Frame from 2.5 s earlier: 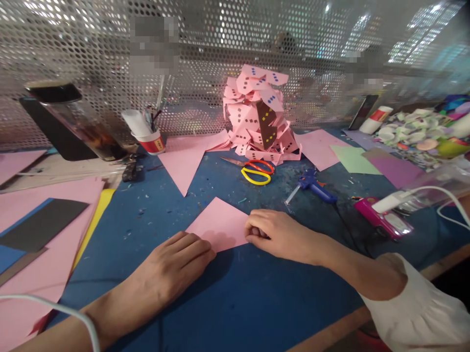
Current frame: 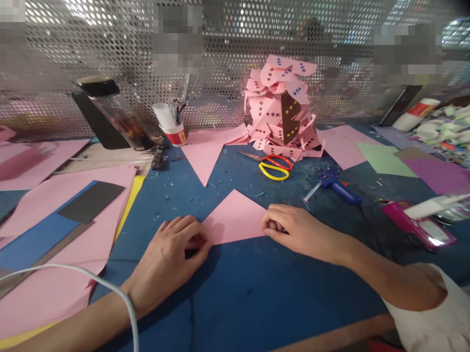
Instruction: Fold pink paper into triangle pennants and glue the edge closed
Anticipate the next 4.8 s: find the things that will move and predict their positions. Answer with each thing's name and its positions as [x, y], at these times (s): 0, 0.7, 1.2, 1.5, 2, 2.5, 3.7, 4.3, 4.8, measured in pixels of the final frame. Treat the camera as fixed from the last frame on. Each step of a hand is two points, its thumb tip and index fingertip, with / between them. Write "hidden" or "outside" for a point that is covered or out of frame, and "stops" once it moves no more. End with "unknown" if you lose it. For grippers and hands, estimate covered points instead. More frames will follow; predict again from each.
left hand: [206, 240]/[203, 244] [203, 241]/[200, 244] [201, 242]/[198, 245] [200, 242]/[196, 246] [200, 241]/[195, 247] stops

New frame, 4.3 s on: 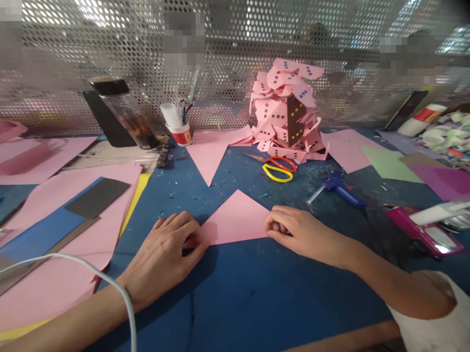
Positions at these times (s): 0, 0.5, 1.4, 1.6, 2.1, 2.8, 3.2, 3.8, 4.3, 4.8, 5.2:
left hand: [205, 239]/[196, 245] [201, 239]/[195, 246] [195, 241]/[192, 245] [194, 240]/[191, 245] [191, 240]/[187, 245] [189, 240]/[186, 246] [185, 240]/[185, 244] [173, 243]/[181, 242] [185, 256]/[206, 251] [179, 257]/[196, 251] [180, 258]/[199, 247]

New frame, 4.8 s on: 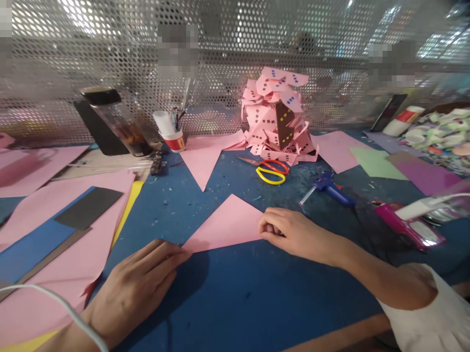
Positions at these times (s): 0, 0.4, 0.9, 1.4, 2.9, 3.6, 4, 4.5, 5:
left hand: [174, 262]/[191, 256] [175, 264]/[194, 252] [174, 266]/[191, 252] [179, 262]/[191, 249] [194, 250]/[197, 247] [195, 247]/[196, 241] stops
right hand: [266, 231]/[266, 236] [266, 232]/[265, 235] [271, 231]/[267, 235] [263, 236]/[265, 236] [259, 237]/[263, 241] [254, 234]/[261, 237] [256, 232]/[267, 233] [263, 230]/[273, 231] [268, 227]/[275, 230]

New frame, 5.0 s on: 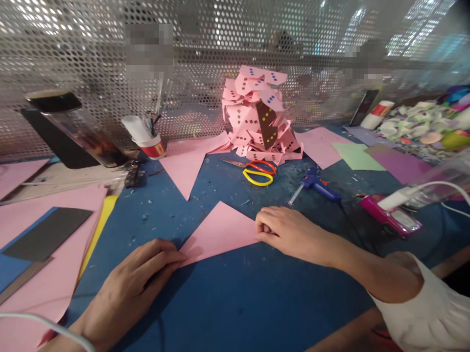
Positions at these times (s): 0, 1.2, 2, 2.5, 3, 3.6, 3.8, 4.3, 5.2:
left hand: [177, 264]/[184, 259] [174, 279]/[191, 265] [208, 286]/[217, 251] [209, 287]/[219, 253] [209, 287]/[223, 256] [210, 287]/[222, 256] [211, 284]/[224, 251] [212, 294]/[217, 257] [201, 295]/[210, 258]
right hand: [258, 233]/[266, 236] [271, 229]/[268, 234] [275, 229]/[269, 233] [244, 253]/[241, 247] [247, 249]/[239, 250] [244, 259]/[235, 257] [244, 258]/[235, 255] [255, 257]/[249, 257] [271, 237]/[275, 246]

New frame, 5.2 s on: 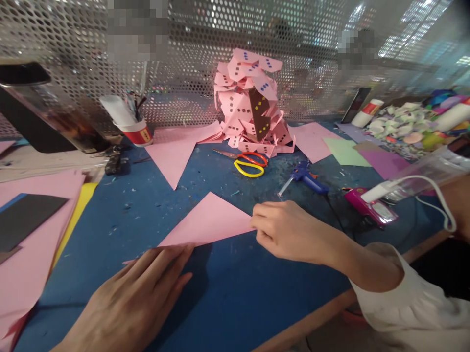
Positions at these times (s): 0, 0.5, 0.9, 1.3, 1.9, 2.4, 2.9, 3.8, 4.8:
left hand: [186, 283]/[196, 247] [184, 280]/[193, 248] [182, 283]/[194, 249] [177, 278]/[193, 250] [169, 282]/[187, 252] [161, 270]/[182, 256] [173, 259]/[181, 249] [177, 248]/[178, 244] [168, 250]/[174, 244]
right hand: [258, 226]/[262, 235] [259, 222]/[253, 224] [258, 223]/[253, 225] [265, 225]/[253, 224] [266, 224]/[254, 225] [251, 226]/[248, 229] [243, 232]/[245, 232] [245, 222]/[247, 226] [252, 220]/[249, 225]

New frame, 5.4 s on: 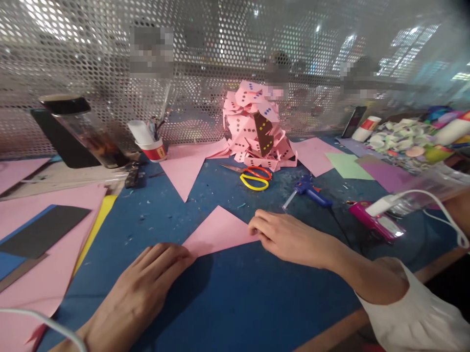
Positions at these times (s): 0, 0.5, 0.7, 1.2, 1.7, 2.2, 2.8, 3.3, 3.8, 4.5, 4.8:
left hand: [174, 274]/[198, 261] [180, 270]/[198, 260] [180, 271]/[204, 254] [181, 270]/[207, 256] [187, 270]/[211, 255] [202, 276]/[215, 255] [204, 278]/[221, 254] [206, 276]/[224, 250] [206, 277]/[225, 251] [206, 281]/[222, 250] [207, 281]/[222, 249]
right hand: [264, 234]/[253, 236] [244, 243]/[246, 244] [245, 243]/[247, 244] [243, 244]/[239, 247] [240, 252]/[222, 252] [242, 256]/[223, 252] [232, 245]/[231, 247] [240, 243]/[237, 244] [250, 240]/[247, 242] [267, 229]/[267, 234] [262, 233]/[262, 236]

